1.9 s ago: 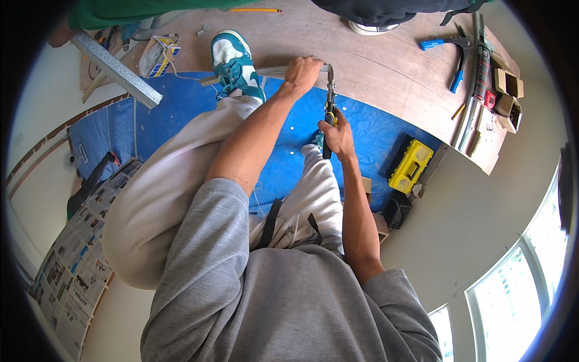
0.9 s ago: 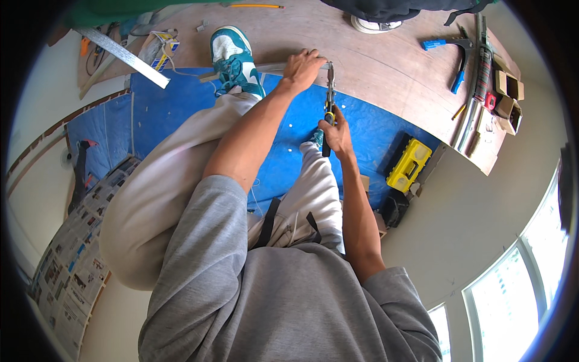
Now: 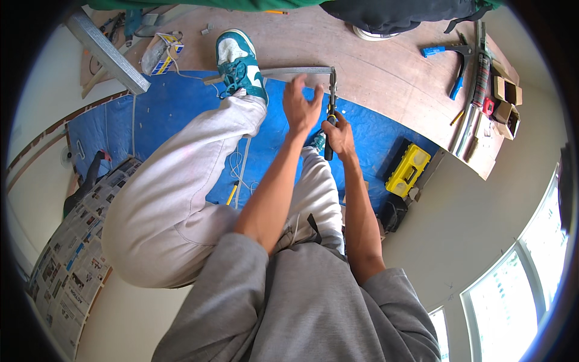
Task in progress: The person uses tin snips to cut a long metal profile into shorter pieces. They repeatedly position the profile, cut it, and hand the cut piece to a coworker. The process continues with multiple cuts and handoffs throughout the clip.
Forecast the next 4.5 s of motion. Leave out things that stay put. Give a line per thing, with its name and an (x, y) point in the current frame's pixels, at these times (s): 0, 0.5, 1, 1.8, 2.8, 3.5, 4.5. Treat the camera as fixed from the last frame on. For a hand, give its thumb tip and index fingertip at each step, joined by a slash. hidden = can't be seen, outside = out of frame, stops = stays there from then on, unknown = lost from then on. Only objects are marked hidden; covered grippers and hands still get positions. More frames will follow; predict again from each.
yellow and black tin snips: (332, 110) (332, 110) (332, 110) (334, 109) (333, 109) (329, 111) (340, 148)
left hand: (322, 88)/(306, 76) (339, 143)/(328, 125) (337, 160)/(328, 129) (341, 155)/(332, 125) (344, 152)/(336, 125) (335, 159)/(329, 138) (315, 128)/(320, 135)
right hand: (323, 123)/(329, 115) (324, 123)/(328, 125) (325, 121)/(327, 125) (325, 121)/(330, 124) (326, 121)/(332, 123) (321, 124)/(321, 127) (330, 160)/(337, 154)

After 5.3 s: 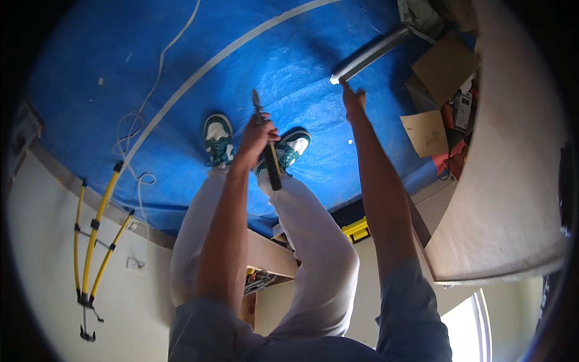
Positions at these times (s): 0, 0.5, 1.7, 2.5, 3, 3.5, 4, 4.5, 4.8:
grey metal channel profile: (371, 54) (361, 98) hidden hidden hidden hidden hidden hidden hidden
yellow and black tin snips: (265, 136) (256, 186) hidden hidden hidden hidden hidden hidden hidden
left hand: (272, 124)/(270, 117) (255, 172)/(250, 157) unknown
right hand: (337, 82)/(358, 92) (336, 134)/(337, 135) unknown

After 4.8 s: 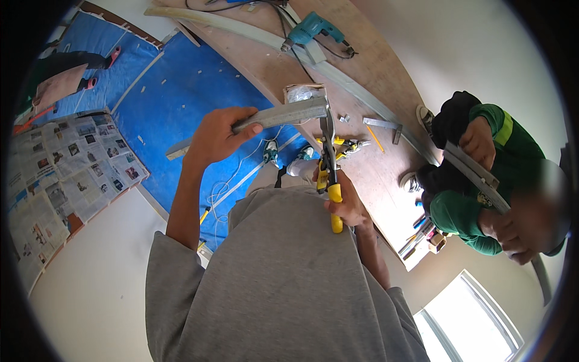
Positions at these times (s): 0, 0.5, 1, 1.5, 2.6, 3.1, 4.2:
grey metal channel profile: (246, 122) (242, 129) (239, 135) (236, 141) (237, 148) stops
yellow-handled tin snips: (331, 172) (324, 181) (323, 183) (320, 187) stops
left hand: (263, 128)/(255, 114) (259, 136)/(252, 121) (257, 141)/(249, 126) (255, 146)/(247, 132) (253, 152)/(247, 140) stops
right hand: (326, 206)/(319, 171) (322, 213)/(316, 177) (320, 214)/(315, 181) (317, 217)/(313, 186) (318, 219)/(313, 193) (315, 215)/(313, 191) (314, 215)/(314, 185)

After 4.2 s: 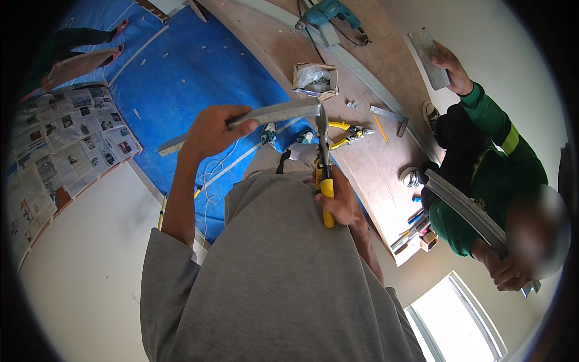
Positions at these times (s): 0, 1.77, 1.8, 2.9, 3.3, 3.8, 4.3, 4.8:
grey metal channel profile: (240, 119) (234, 132) (235, 132) (226, 115) (224, 112) (223, 119) (228, 120) (226, 123)
yellow-handled tin snips: (325, 168) (322, 182) (322, 182) (324, 170) (322, 165) (315, 169) (314, 171) (315, 177)
left hand: (259, 124)/(250, 115) (255, 137)/(245, 122) (255, 137)/(245, 123) (248, 122)/(237, 105) (249, 117)/(235, 106) (249, 122)/(236, 118) (252, 124)/(237, 116) (251, 129)/(237, 119)
right hand: (318, 199)/(319, 167) (311, 206)/(317, 191) (311, 207)/(318, 191) (313, 200)/(317, 181) (313, 196)/(314, 179) (307, 198)/(307, 183) (305, 200)/(302, 179) (296, 210)/(311, 178)

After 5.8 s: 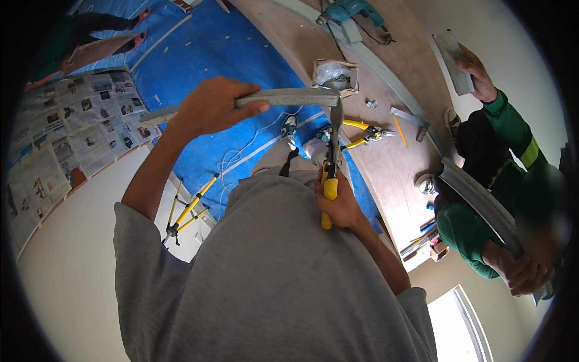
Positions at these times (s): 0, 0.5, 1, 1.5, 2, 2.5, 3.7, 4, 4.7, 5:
grey metal channel profile: (240, 100) (247, 100) (250, 90) (257, 117) (265, 146) (299, 121) (274, 108) (253, 104) (269, 113) (271, 121)
yellow and black tin snips: (369, 133) (369, 133) (369, 133) (369, 133) (369, 133) (369, 133) (369, 164) (354, 157) (356, 175) (356, 179)
yellow-handled tin snips: (331, 167) (331, 164) (335, 154) (396, 109) (395, 95) stops
left hand: (265, 108)/(253, 92) (273, 104)/(258, 101) (273, 93)/(258, 90) (264, 124)/(253, 110) (275, 150)/(262, 136) (316, 131)/(299, 108) (301, 122)/(292, 86) (291, 117)/(281, 80) (287, 115)/(285, 99) (291, 124)/(289, 108)
right hand: (315, 200)/(319, 182) (317, 194)/(319, 179) (317, 186)/(318, 165) (373, 120)/(394, 122) (374, 101)/(401, 104) (350, 118)/(350, 153) (347, 184)/(359, 164) (338, 179)/(365, 155) (336, 207)/(341, 167) (336, 214)/(342, 172)

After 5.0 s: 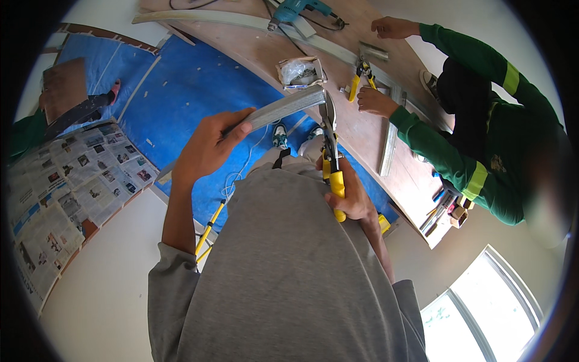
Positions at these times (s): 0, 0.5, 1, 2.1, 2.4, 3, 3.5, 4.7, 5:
grey metal channel profile: (237, 128) (237, 131) (234, 136) (235, 130) (233, 130) (243, 126) (253, 107) (316, 140) (320, 144)
yellow and black tin snips: (333, 158) (332, 165) (330, 171) (330, 167) (330, 167) (338, 164) (350, 149) hidden hidden
left hand: (253, 124)/(253, 111) (255, 130)/(252, 115) (250, 135)/(249, 122) (252, 130)/(249, 116) (250, 131)/(248, 118) (265, 134)/(256, 110) (278, 111)/(258, 90) (338, 134)/(312, 112) (342, 138)/(313, 116)
right hand: (328, 200)/(324, 158) (326, 205)/(330, 165) (325, 212)/(325, 164) (331, 209)/(326, 162) (330, 208)/(328, 160) (333, 198)/(337, 160) (346, 166)/(357, 140) (392, 139)/(401, 93) (386, 141)/(394, 93)

